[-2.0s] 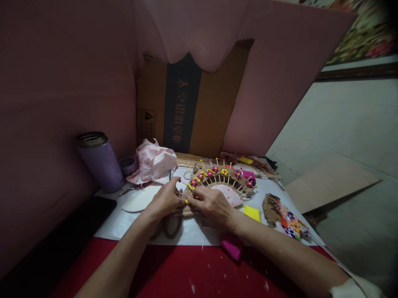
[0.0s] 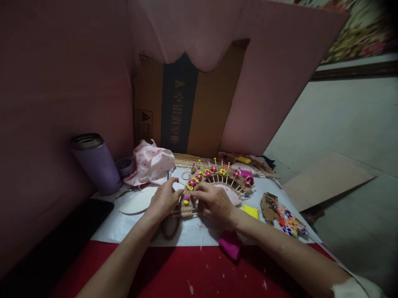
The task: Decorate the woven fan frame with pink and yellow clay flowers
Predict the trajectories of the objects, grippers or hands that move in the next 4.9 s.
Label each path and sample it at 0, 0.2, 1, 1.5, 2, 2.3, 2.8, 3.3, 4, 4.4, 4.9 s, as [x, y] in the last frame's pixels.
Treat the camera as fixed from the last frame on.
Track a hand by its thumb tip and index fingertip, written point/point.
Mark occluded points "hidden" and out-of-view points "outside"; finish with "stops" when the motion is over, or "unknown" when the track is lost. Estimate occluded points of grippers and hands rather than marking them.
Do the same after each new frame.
left hand: [181, 190]/[179, 180] [180, 177]/[175, 175] [192, 179]/[194, 184] [194, 186]/[193, 189] [186, 179]/[185, 177] [194, 185]/[192, 185] [195, 186]/[188, 192] [193, 181]/[185, 192] [178, 177]/[176, 184] [175, 181]/[175, 185] [182, 187]/[180, 195]
right hand: [201, 202]/[189, 196] [207, 196]/[197, 190] [191, 189]/[188, 186] [194, 188]/[191, 190] [199, 182]/[200, 182] [197, 185]/[197, 185] [193, 191]/[191, 185] [198, 191]/[201, 187] [194, 199]/[194, 201] [196, 201]/[191, 203] [194, 202]/[190, 204]

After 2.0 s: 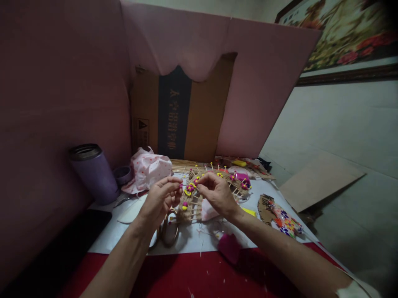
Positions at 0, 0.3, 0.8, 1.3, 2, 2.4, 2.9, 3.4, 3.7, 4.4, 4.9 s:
small pink clay lump: [181, 186] [192, 189] [188, 191] [188, 194] hidden hidden hidden hidden hidden hidden hidden
left hand: [184, 185]/[182, 183] [192, 190]/[190, 191] [192, 191]/[186, 197] [190, 187]/[183, 197] [176, 183]/[174, 190] [173, 187]/[173, 191] [180, 193]/[179, 201] stops
right hand: [197, 187]/[197, 187] [194, 190]/[194, 191] [190, 197]/[189, 191] [195, 196]/[198, 192] [193, 204]/[192, 206] [195, 206]/[190, 208] [193, 207]/[188, 210] [194, 206]/[188, 210] [193, 206]/[187, 208] [197, 205]/[190, 208] [196, 207]/[189, 207]

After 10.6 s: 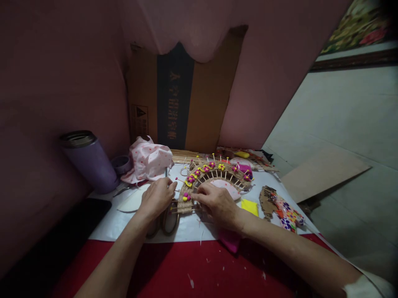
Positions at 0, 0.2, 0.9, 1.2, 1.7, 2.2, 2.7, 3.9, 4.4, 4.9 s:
left hand: [176, 182]/[173, 190] [178, 184]/[174, 195] [178, 184]/[174, 196] [178, 184]/[174, 196] [179, 184]/[174, 196] [178, 184]/[174, 196] [179, 184]/[174, 195] [172, 175]/[173, 176] [190, 180]/[190, 180] [195, 184]/[189, 188]
right hand: [201, 202]/[190, 198] [198, 206]/[189, 200] [198, 206]/[189, 200] [198, 206]/[190, 202] [199, 206]/[192, 205] [196, 202]/[186, 199] [196, 203]/[186, 200] [203, 189]/[193, 186] [193, 188]/[190, 181] [192, 189]/[191, 189]

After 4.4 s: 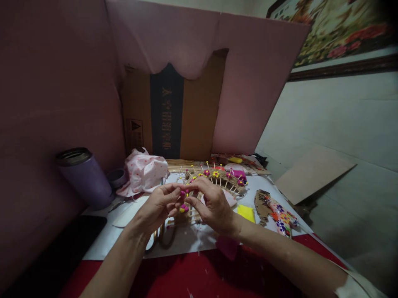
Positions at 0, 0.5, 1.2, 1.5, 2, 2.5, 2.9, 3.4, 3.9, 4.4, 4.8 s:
small pink clay lump: [183, 193] [185, 194] [186, 195] [186, 192] [188, 191] [187, 192] [185, 197] [183, 198] [181, 200] [178, 201] [177, 203]
left hand: [184, 190]/[185, 190] [189, 193]/[185, 197] [188, 197]/[185, 198] [185, 195]/[183, 191] [185, 195]/[187, 191] [188, 189]/[188, 193] [188, 191]/[188, 193] [188, 191]/[184, 200] [192, 193]/[185, 204] [182, 187]/[181, 189] [183, 188]/[180, 190]
right hand: [187, 198]/[185, 191] [188, 198]/[186, 199] [189, 198]/[187, 200] [190, 195]/[191, 199] [192, 193]/[188, 192] [193, 192]/[185, 187] [194, 192]/[188, 192] [190, 199]/[187, 198] [192, 200]/[189, 202] [187, 203]/[182, 202] [184, 206]/[179, 203]

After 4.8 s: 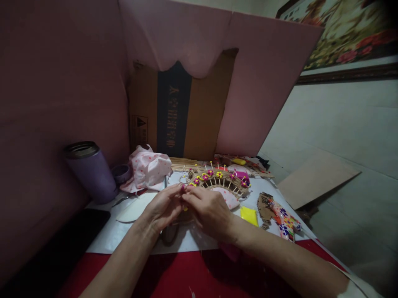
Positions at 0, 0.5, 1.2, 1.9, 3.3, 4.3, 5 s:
tiny pink clay petal: [184, 190] [196, 197] [219, 201] [230, 204] [216, 200] [183, 205] [184, 206]
left hand: [187, 186]/[185, 188] [191, 189]/[189, 193] [189, 201]/[186, 199] [183, 200]/[185, 201] [180, 201]/[178, 191] [175, 205]/[187, 190] [176, 205]/[187, 192]
right hand: [189, 204]/[183, 201] [198, 195]/[200, 199] [222, 201]/[221, 206] [233, 205]/[232, 209] [222, 205]/[216, 205] [194, 211]/[183, 206] [194, 216]/[183, 211]

